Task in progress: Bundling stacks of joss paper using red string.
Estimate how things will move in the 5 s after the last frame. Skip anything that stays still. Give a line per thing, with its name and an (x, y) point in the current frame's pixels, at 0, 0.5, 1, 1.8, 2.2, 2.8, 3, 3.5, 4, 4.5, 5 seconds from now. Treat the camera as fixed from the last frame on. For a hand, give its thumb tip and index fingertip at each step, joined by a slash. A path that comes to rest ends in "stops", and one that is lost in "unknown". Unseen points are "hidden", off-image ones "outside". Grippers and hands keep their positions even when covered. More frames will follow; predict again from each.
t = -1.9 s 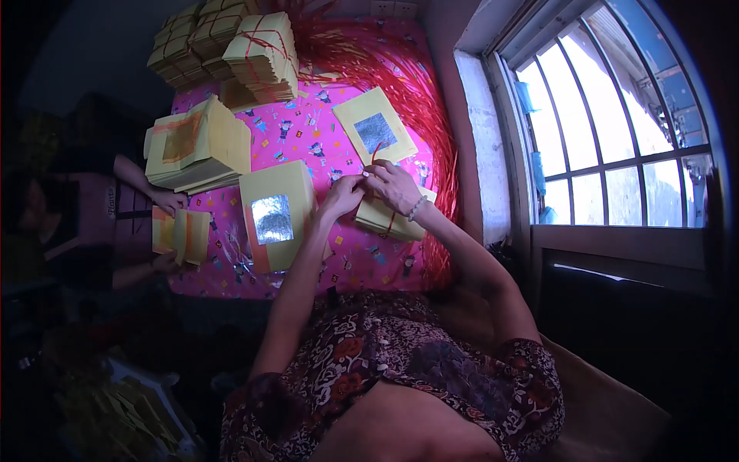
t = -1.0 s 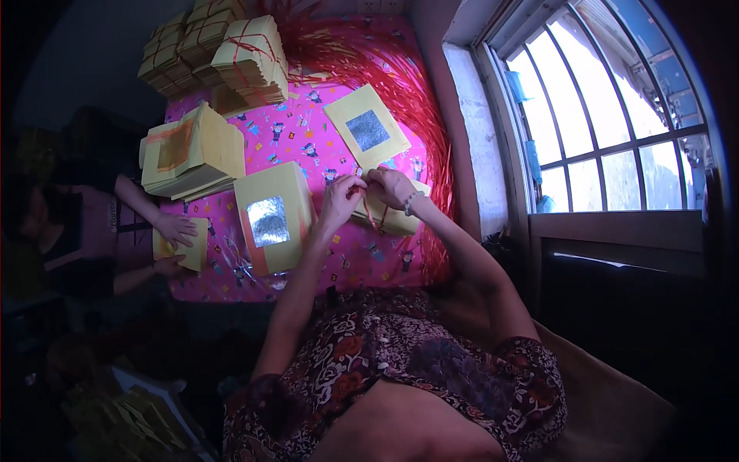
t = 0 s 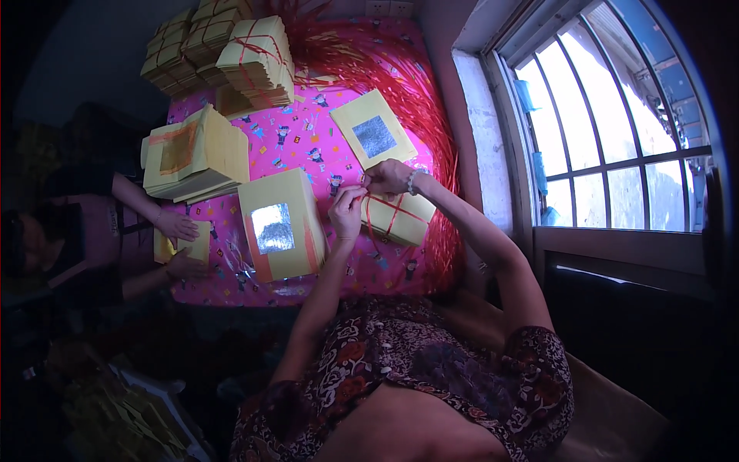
joss paper bundle tied with red string: (397, 215) (398, 215) (392, 210) (392, 201) (382, 208) (378, 212) stops
left hand: (361, 193)/(362, 189) (361, 193)/(362, 189) (351, 197)/(351, 195) (345, 203)/(350, 201) (364, 219)/(340, 203) (358, 199)/(344, 182) (348, 197)/(344, 187) (350, 194)/(333, 188) (355, 197)/(338, 186) (357, 191)/(340, 182) (359, 198)/(334, 190)
right hand: (371, 189)/(370, 188) (373, 186)/(373, 181) (396, 178)/(399, 175) (415, 204)/(420, 191) (418, 217)/(429, 200) (416, 192)/(408, 183) (423, 190)/(412, 181) (422, 184)/(410, 182) (413, 184)/(405, 176) (402, 186)/(402, 177) (402, 206)/(410, 194)

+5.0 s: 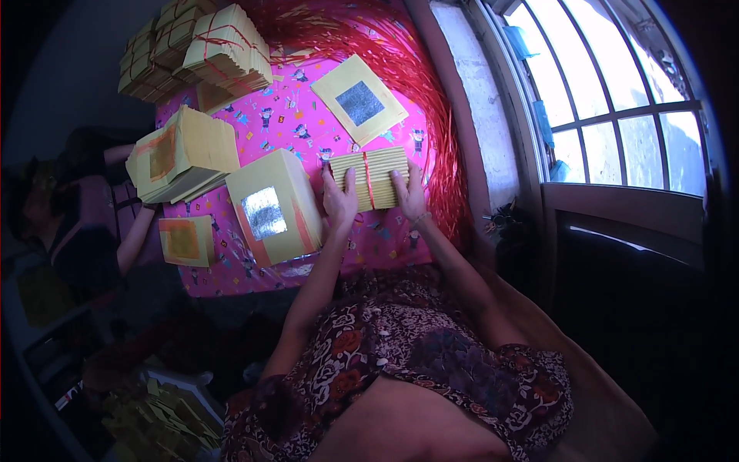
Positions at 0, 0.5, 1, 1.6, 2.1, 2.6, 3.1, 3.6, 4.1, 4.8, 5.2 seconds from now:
joss paper bundle tied with red string: (369, 180) (369, 165) (372, 184) (373, 181) (372, 187) (375, 190) (372, 184) (374, 176) (293, 72) (290, 54) (294, 52)
left hand: (349, 170)/(324, 165) (330, 160)/(331, 150) (360, 183)/(342, 174) (360, 185)/(334, 163) (358, 187)/(333, 167) (365, 163)/(337, 167) (360, 163)/(345, 161) (360, 174)/(346, 169) (291, 78)/(289, 97) (301, 81)/(297, 87) (296, 94)/(286, 94)
right hand: (395, 173)/(403, 158) (418, 158)/(410, 145) (398, 172)/(401, 156) (399, 177)/(407, 154) (396, 168)/(406, 147) (377, 165)/(395, 156) (397, 146)/(383, 159) (397, 175)/(399, 165) (316, 44)/(319, 48) (311, 44)/(314, 45) (326, 64)/(334, 62)

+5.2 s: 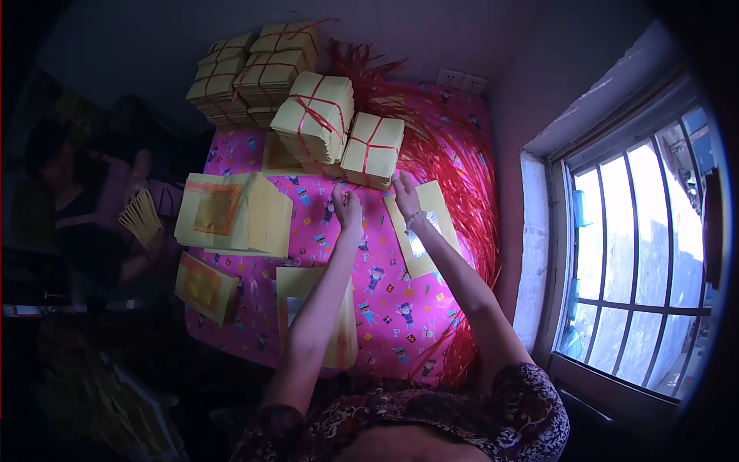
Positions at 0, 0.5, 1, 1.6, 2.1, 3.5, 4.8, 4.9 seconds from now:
left hand: (357, 193)/(345, 185) (325, 171)/(334, 174) (331, 157)/(337, 169) (329, 191)/(332, 186) (275, 334)/(266, 320) (299, 360)/(295, 348) (291, 354)/(292, 348) (290, 353)/(292, 347)
right hand: (396, 173)/(402, 168) (401, 171)/(399, 162) (393, 182)/(404, 167) (434, 211)/(434, 199) (371, 336)/(369, 325) (342, 357)/(340, 348) (334, 344)/(342, 337) (334, 345)/(342, 339)

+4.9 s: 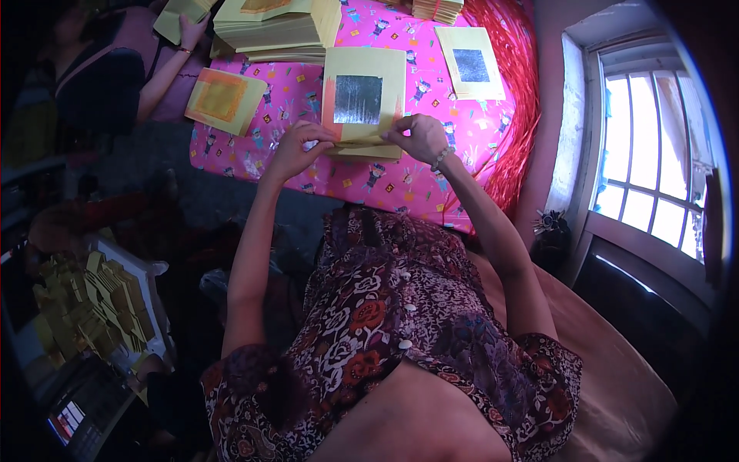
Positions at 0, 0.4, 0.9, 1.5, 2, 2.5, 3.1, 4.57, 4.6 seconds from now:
sheaf of yellow silver-foil joss paper: (364, 99) (364, 98) (364, 98) (362, 91) (363, 75) stops
left hand: (331, 145)/(333, 138) (331, 142)/(332, 139) (331, 138)/(330, 135) (333, 119)/(329, 99) (333, 88)/(324, 94) (331, 89)/(321, 100) (338, 85)/(324, 83) (365, 98)/(348, 84) (364, 97)/(346, 84)
right hand: (385, 136)/(392, 135) (385, 136)/(392, 135) (384, 139)/(393, 134) (392, 122)/(393, 116) (390, 92)/(402, 98) (390, 89)/(402, 99) (390, 91)/(404, 99) (380, 101)/(391, 101) (379, 101)/(390, 100)

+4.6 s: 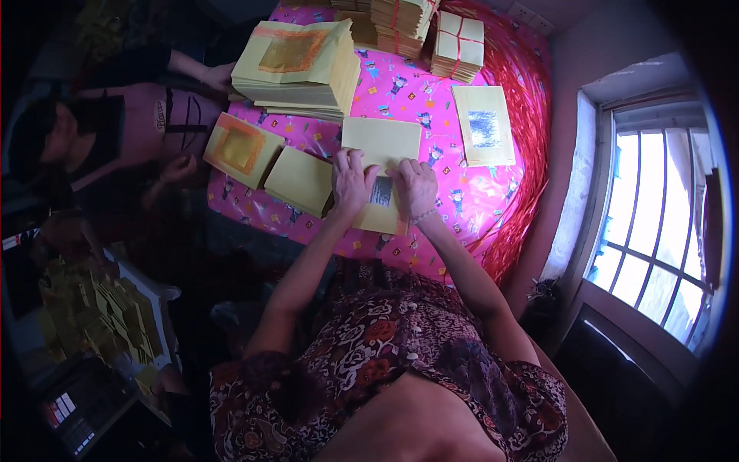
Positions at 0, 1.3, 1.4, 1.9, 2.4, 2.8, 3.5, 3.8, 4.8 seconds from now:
sheaf of yellow silver-foil joss paper: (381, 146) (417, 150) (438, 160) (446, 199) (458, 207) stops
sheaf of yellow silver-foil joss paper: (380, 199) (380, 199) (380, 199) (380, 199) (375, 173) stops
left hand: (377, 167)/(361, 153) (397, 172)/(401, 170) (402, 181)/(403, 173) (357, 212)/(354, 194) (358, 228)/(361, 206) (349, 228)/(354, 208) (345, 224)/(347, 208) (345, 224)/(347, 208) (343, 210)/(347, 205)
right hand: (392, 173)/(403, 172) (450, 169)/(446, 161) (466, 178)/(463, 171) (468, 208)/(481, 203) (397, 235)/(399, 216) (399, 225)/(405, 219) stops

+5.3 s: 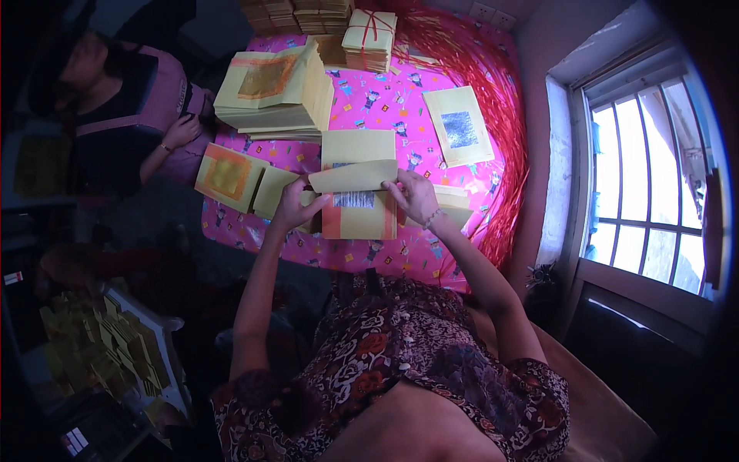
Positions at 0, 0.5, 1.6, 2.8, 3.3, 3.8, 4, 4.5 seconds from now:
sheaf of yellow silver-foil joss paper: (357, 165) (358, 151) (358, 152) (361, 151) (365, 153) (385, 146) (448, 177) (462, 219)
left hand: (326, 192)/(325, 182) (330, 163)/(319, 171) (341, 162)/(329, 161) (356, 180)/(338, 171) (326, 157)/(313, 159) (340, 152)/(324, 143) (399, 188)/(388, 170) (423, 244)/(424, 219)
right hand: (388, 187)/(396, 183) (386, 163)/(395, 174) (382, 159)/(396, 164) (370, 180)/(381, 179) (367, 177)/(370, 172) (395, 163)/(416, 136) (461, 183)/(461, 166) (471, 226)/(470, 212)

